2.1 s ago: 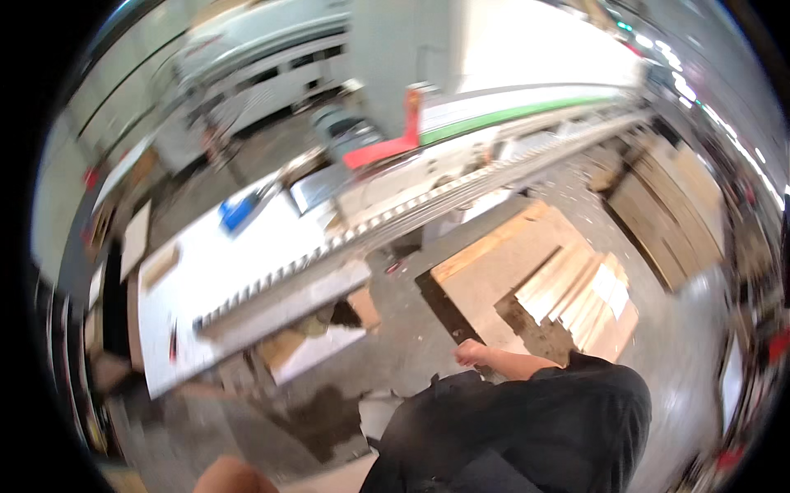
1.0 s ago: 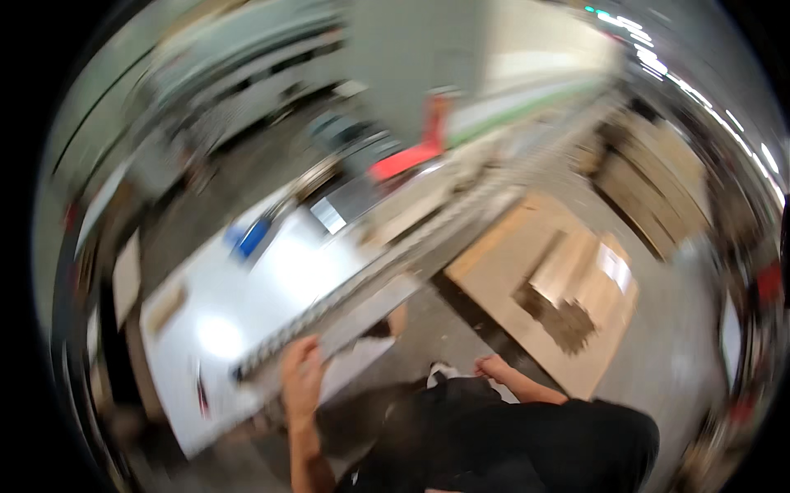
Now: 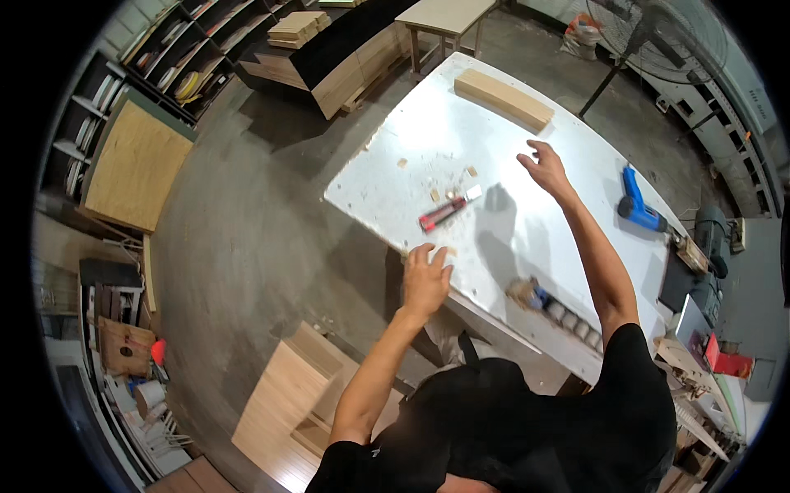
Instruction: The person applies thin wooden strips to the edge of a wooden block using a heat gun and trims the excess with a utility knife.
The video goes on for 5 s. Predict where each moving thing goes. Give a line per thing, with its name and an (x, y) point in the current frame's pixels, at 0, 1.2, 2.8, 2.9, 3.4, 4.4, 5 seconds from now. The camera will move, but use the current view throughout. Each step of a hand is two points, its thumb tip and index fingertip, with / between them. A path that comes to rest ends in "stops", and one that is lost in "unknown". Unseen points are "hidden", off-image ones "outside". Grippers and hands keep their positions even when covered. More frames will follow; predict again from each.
stack of light wooden boards: (504, 100) (448, 156) (418, 178) (420, 180) (420, 185) (441, 189) (469, 148)
red and black utility knife: (447, 211) (374, 144) (367, 152) (368, 152) (369, 155) (415, 128) (430, 117)
left hand: (450, 272)/(444, 253) (360, 172)/(373, 166) (400, 146)/(394, 152) (401, 146)/(394, 153) (400, 147)/(399, 153) (433, 125)/(440, 113) (425, 99)/(442, 90)
right hand: (519, 161)/(528, 146) (453, 203)/(453, 170) (412, 216)/(446, 190) (412, 216)/(446, 191) (412, 218)/(446, 192) (416, 210)/(458, 203) (443, 142)/(474, 160)

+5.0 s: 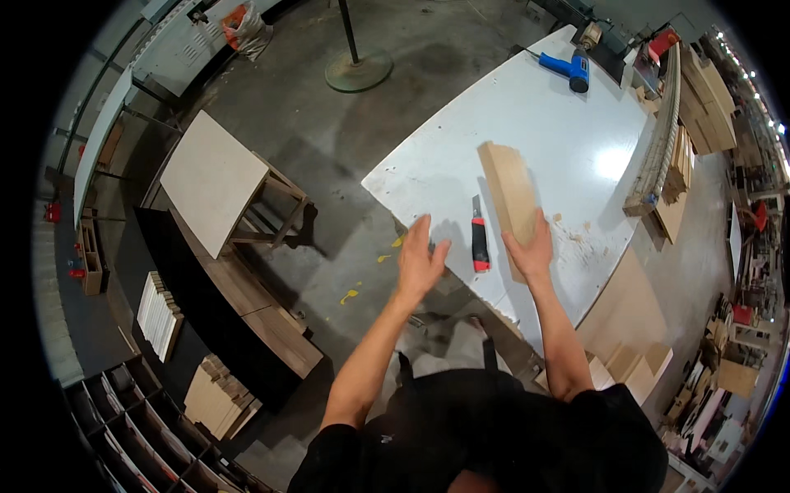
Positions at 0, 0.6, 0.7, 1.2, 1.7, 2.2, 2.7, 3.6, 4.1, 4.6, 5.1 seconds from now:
stack of light wooden boards: (512, 207) (498, 115) (499, 105) (520, 96) (525, 102) (532, 98) (532, 84) stops
blue heat gun: (574, 69) (574, 69) (574, 69) (574, 69) (574, 69) (574, 69) (574, 72) outside (516, 1) (512, 1) (516, 11)
left hand: (446, 246)/(425, 219) (477, 93)/(469, 81) (483, 87)/(484, 77) (520, 91)/(524, 96) (537, 90)/(538, 108) (531, 94)/(533, 105) (550, 84)/(556, 74) (476, 7)/(482, 20) (481, 12)/(487, 27) (474, 13)/(484, 28) (480, 22)/(484, 31)
right hand: (505, 235)/(540, 209) (471, 162)/(514, 150) (472, 153)/(514, 144) (484, 140)/(525, 146) (480, 184)/(487, 210) (484, 171)/(489, 196) (496, 131)/(518, 153) (565, 100)/(558, 101) (572, 98)/(558, 96) (573, 101)/(558, 98) (534, 114)/(535, 126)

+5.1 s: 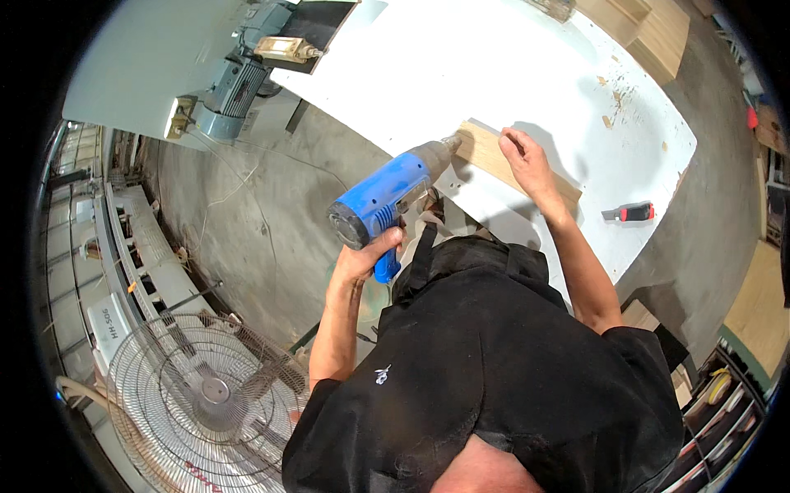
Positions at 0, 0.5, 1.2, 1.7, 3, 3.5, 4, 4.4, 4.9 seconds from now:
blue heat gun: (389, 195) (383, 200) (387, 202) (388, 198) (391, 196) (391, 173) (400, 140) (402, 129) (405, 125)
left hand: (403, 234)/(401, 218) (396, 238)/(397, 215) (400, 243)/(399, 222) (396, 243)/(401, 221) (402, 237)/(400, 216) (399, 205)/(397, 189) (405, 168)/(397, 162) (411, 158)/(400, 157) (409, 152)/(400, 150)
right hand: (502, 140)/(504, 133) (483, 106)/(469, 112) (484, 96)/(453, 110) (482, 98)/(447, 115) (515, 104)/(486, 109) (529, 195)/(555, 159) (544, 223)/(576, 179) (552, 227)/(584, 186) (555, 223)/(580, 186)

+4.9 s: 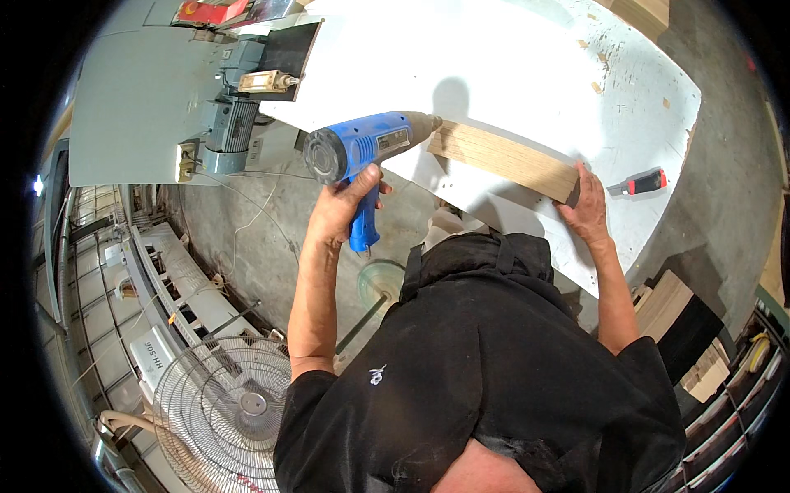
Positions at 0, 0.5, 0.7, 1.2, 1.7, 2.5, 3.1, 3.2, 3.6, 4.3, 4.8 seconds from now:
stack of light wooden boards: (505, 160) (505, 160) (504, 159) (504, 157) (485, 149) (482, 148) (484, 149) (485, 149) (490, 141) (480, 148) (480, 148)
blue heat gun: (367, 144) (366, 143) (377, 147) (361, 159) (349, 176) (426, 184) (356, 156) (373, 156) (456, 163) (462, 162) (476, 177)
left hand: (378, 169)/(376, 165) (379, 168)/(376, 161) (387, 174)/(386, 168) (374, 183)/(371, 178) (366, 201)/(364, 198) (441, 214)/(439, 209) (369, 178)/(366, 175) (389, 181)/(385, 178) (467, 195)/(459, 190) (474, 198)/(464, 185) (485, 213)/(474, 199)
right hand: (561, 205)/(580, 162) (561, 205)/(577, 165) (561, 204)/(576, 164) (559, 199)/(573, 162) (545, 192)/(556, 151) (540, 191)/(552, 152) (541, 193)/(553, 150) (539, 194)/(553, 150) (532, 188)/(556, 148) (532, 192)/(558, 152) (562, 209)/(584, 186)

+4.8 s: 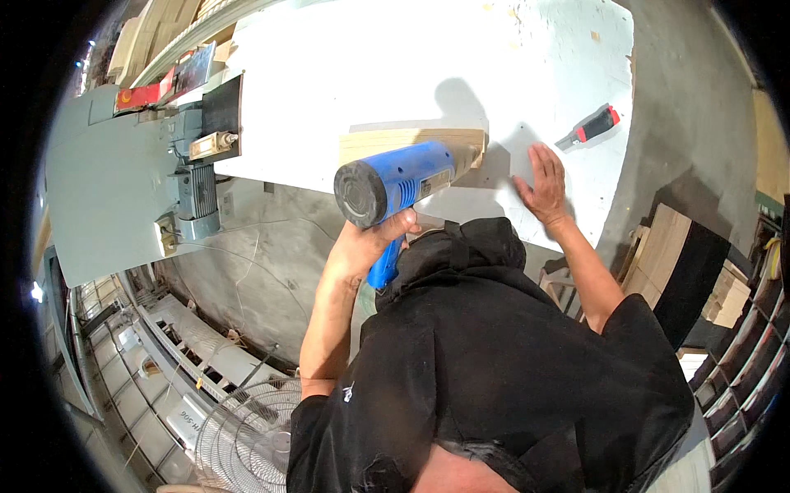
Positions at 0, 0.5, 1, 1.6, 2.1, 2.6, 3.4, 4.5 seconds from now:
blue heat gun: (400, 181) (361, 201) (298, 212) (386, 212) (345, 220) (306, 217) (284, 213) (280, 196)
left hand: (415, 214)/(409, 202) (377, 231)/(374, 223) (311, 234)/(313, 226) (407, 243)/(397, 223) (368, 246)/(354, 231) (328, 236)/(327, 231) (302, 230)/(300, 222) (297, 215)/(297, 209)

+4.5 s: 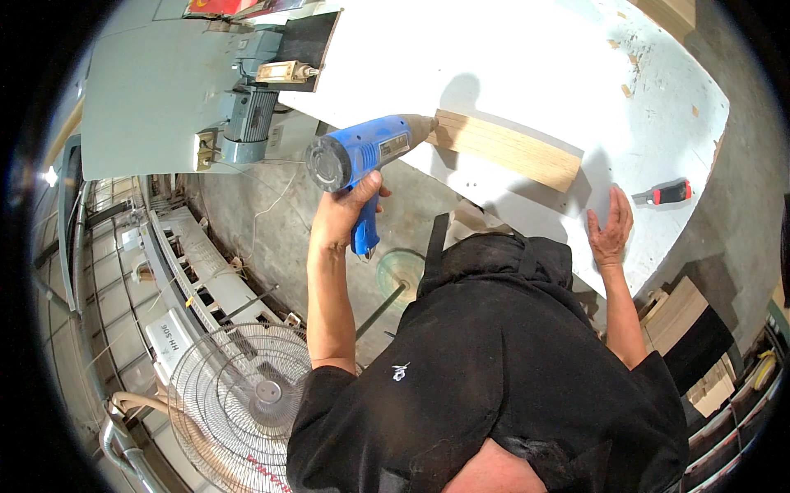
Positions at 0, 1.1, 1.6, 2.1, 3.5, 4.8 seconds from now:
blue heat gun: (365, 150) (479, 200) (503, 191) (506, 170) (448, 179) (409, 183)
left hand: (382, 177)/(375, 168) (487, 242)/(477, 212) (512, 236)/(501, 203) (515, 212)/(503, 191) (465, 216)/(451, 198) (427, 218)/(416, 202)

